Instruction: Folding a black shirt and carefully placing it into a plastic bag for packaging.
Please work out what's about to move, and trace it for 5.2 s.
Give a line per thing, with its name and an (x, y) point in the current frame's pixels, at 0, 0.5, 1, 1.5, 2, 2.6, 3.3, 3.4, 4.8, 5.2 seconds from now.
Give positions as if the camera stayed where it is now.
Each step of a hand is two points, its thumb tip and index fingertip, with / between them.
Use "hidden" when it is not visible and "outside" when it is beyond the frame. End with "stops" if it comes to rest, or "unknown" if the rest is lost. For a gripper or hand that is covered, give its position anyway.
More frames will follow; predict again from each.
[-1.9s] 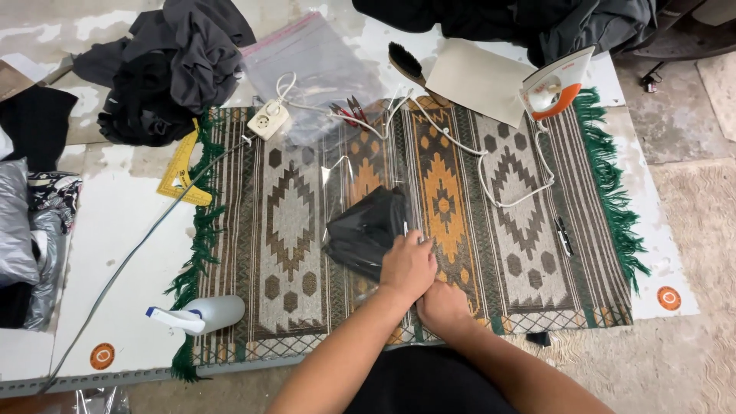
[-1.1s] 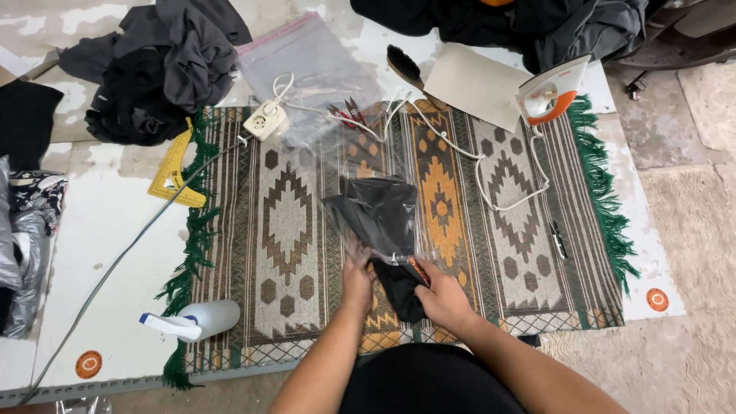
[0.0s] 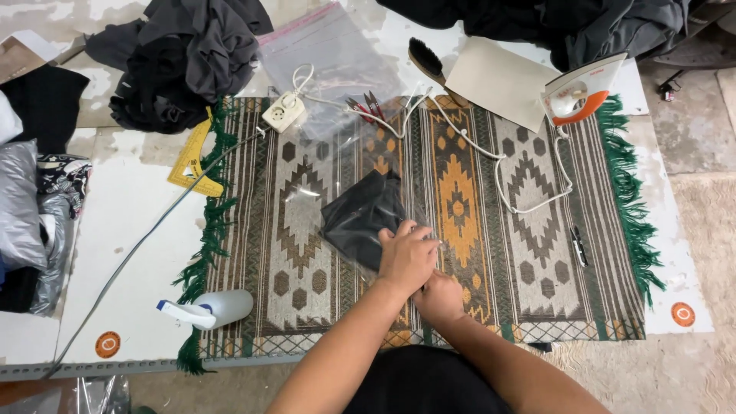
folded black shirt: (370, 224) (375, 228) (369, 234) (357, 229) (359, 219) (358, 226) (359, 213) (366, 218) (363, 220) (372, 225)
clear plastic bag with orange sticker: (357, 207) (365, 207) (360, 215) (356, 215) (355, 215) (354, 220) (360, 211) (366, 216) (363, 222) (372, 227)
left hand: (435, 247)/(438, 247) (345, 247)/(330, 235) (359, 259)/(383, 262) (353, 229)/(320, 234) (377, 237)/(350, 204) (447, 285)/(439, 280) (378, 263)/(366, 238) (353, 294)/(340, 269) (374, 287)/(361, 278) (379, 292)/(375, 286)
right hand: (414, 286)/(421, 286) (413, 288)/(408, 268) (392, 284)/(397, 269) (397, 288)/(389, 272) (400, 286)/(395, 274) (405, 284)/(403, 271) (394, 276)/(395, 265) (395, 272)/(394, 264) (406, 292)/(402, 253) (410, 290)/(410, 252)

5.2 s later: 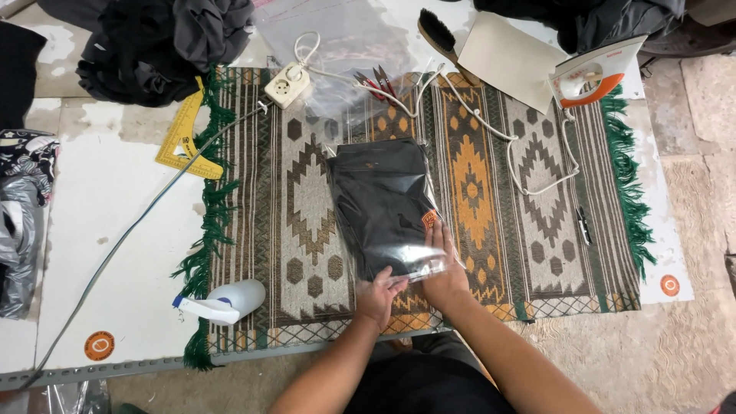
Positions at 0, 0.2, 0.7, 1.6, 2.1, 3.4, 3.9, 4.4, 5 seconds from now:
folded black shirt: (383, 207) (381, 206) (379, 208) (388, 211) (391, 210) (412, 233) (419, 231) (423, 231) (411, 240)
clear plastic bag with orange sticker: (383, 209) (383, 210) (381, 211) (390, 214) (393, 214) (415, 235) (422, 233) (427, 233) (415, 241)
left hand: (389, 275)/(383, 269) (387, 271)/(383, 269) (386, 263)/(385, 269) (381, 270)/(394, 284) (398, 276)/(418, 285) (377, 245)/(367, 260) (442, 206)/(435, 188) (420, 185)/(402, 174) (415, 228)/(406, 198)
right hand: (429, 272)/(427, 234) (437, 271)/(431, 234) (420, 269)/(425, 236) (407, 287)/(395, 249) (408, 288)/(398, 244) (466, 231)/(478, 238) (470, 223)/(481, 216) (476, 214)/(482, 222) (476, 223)/(475, 233)

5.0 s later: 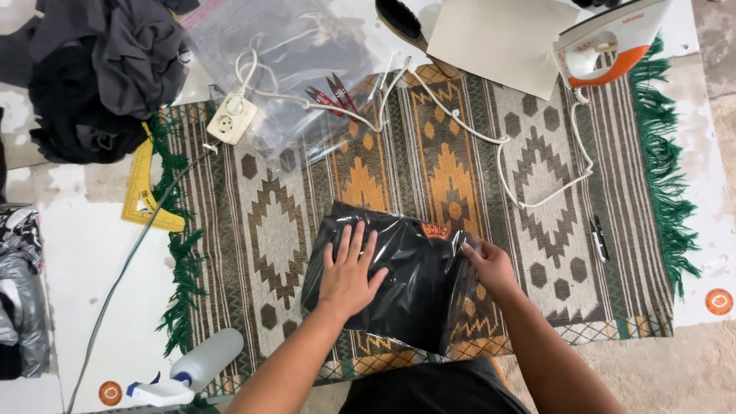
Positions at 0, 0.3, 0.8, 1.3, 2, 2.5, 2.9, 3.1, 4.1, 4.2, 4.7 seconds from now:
folded black shirt: (386, 276) (385, 275) (385, 270) (355, 265) (331, 259) (319, 264) (359, 272) (360, 273) (365, 270) (366, 268) (367, 264)
clear plastic bag with orange sticker: (391, 277) (389, 277) (388, 271) (357, 268) (334, 263) (322, 268) (360, 276) (361, 278) (366, 275) stops
left hand: (385, 269)/(375, 234) (400, 271)/(391, 229) (326, 316)/(338, 328) (380, 333)/(358, 317) (347, 336)/(337, 322) (304, 311)/(276, 296) (347, 304)/(311, 278) (353, 277)/(330, 245) (363, 268)/(341, 229) (363, 269)/(341, 228) (331, 334)/(321, 336)
right hand: (462, 247)/(465, 256) (457, 255)/(472, 275) (459, 295)/(457, 290) (407, 311)/(406, 311) (389, 305)/(396, 316) (375, 289)/(393, 266) (411, 284)/(431, 253) (381, 270)/(382, 238) (380, 258)/(386, 223) (380, 256)/(385, 222) (422, 302)/(444, 285)

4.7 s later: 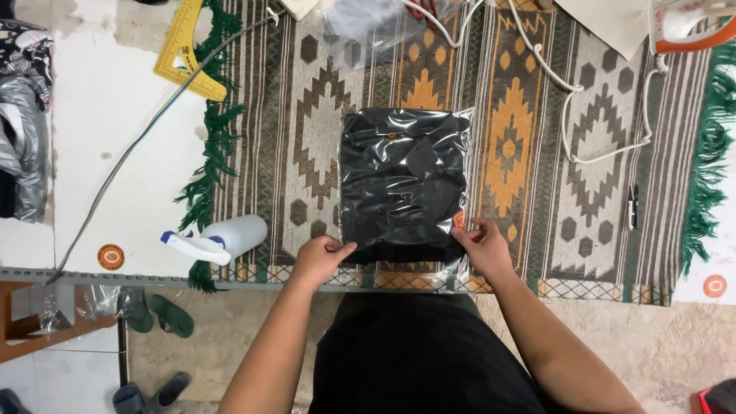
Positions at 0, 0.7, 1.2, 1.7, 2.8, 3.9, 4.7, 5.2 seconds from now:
folded black shirt: (404, 186) (407, 180) (421, 181) (427, 161) (435, 218) (426, 212) (429, 200) (428, 196)
clear plastic bag with orange sticker: (405, 193) (407, 185) (423, 185) (429, 163) (438, 218) (432, 213) (434, 200) (433, 197)
left hand: (357, 246)/(341, 249) (359, 229)/(345, 221) (403, 221)/(381, 209) (422, 207)/(407, 186) (386, 214)/(354, 187) (356, 192)/(350, 198) (371, 253)/(350, 224) (443, 277)/(464, 223)
right hand: (450, 234)/(472, 225) (459, 221)/(471, 209) (441, 277)/(439, 270) (439, 239)/(459, 196) (496, 215)/(508, 210) (492, 212)/(495, 213) (486, 252)/(500, 241) (489, 256)/(495, 248)

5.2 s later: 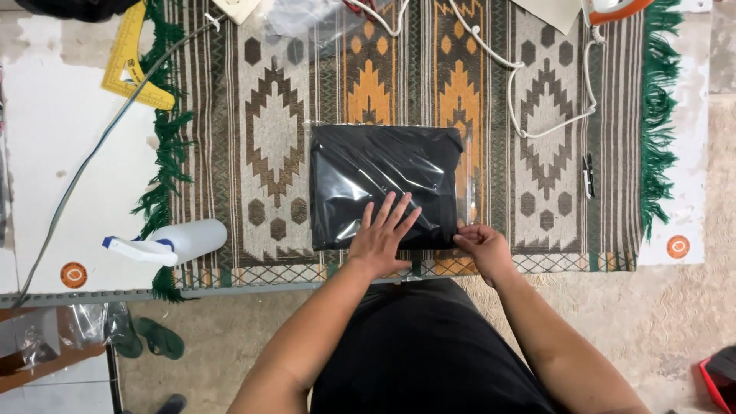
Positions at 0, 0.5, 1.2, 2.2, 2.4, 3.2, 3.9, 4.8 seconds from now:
left hand: (407, 265)/(420, 209) (436, 254)/(458, 204) (460, 251)/(463, 187) (471, 210)/(468, 160) (472, 209)/(470, 160) (462, 189)/(456, 144) (449, 189)/(447, 152) (446, 186)/(446, 150)
right hand: (452, 239)/(459, 232) (448, 244)/(452, 239) (462, 225)/(459, 215) (470, 172)/(450, 178) (484, 157)/(448, 174) (470, 140)/(450, 147) (452, 160)/(454, 161) (409, 276)/(410, 233)

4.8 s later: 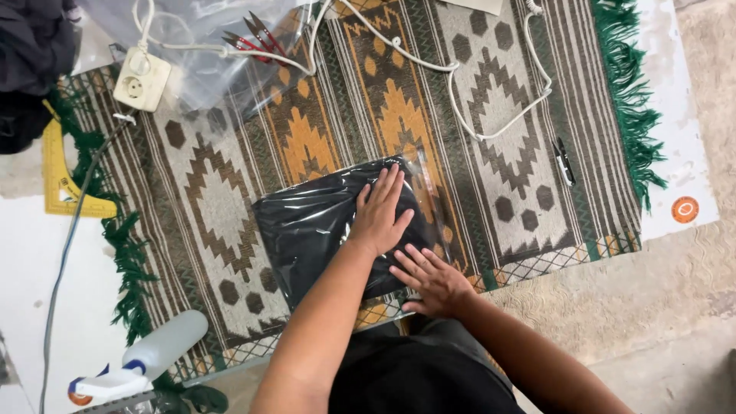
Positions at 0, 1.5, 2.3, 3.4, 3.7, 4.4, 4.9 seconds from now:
folded black shirt: (343, 235) (348, 236) (349, 226) (348, 222) (352, 221) (356, 223) (351, 219)
clear plastic bag with orange sticker: (350, 233) (355, 234) (356, 224) (356, 220) (359, 220) (364, 222) (359, 218)
left hand: (412, 213)/(402, 174) (427, 220)/(414, 180) (407, 151)/(407, 156) (408, 149)/(410, 152) (413, 147)/(415, 150) (453, 230)/(452, 217) (519, 239)/(517, 241)
right hand: (400, 311)/(390, 267) (447, 210)/(450, 196) (423, 149)/(417, 150) (418, 151)/(415, 151) (441, 151)/(437, 152) (534, 211)/(531, 212) (462, 251)/(472, 239)

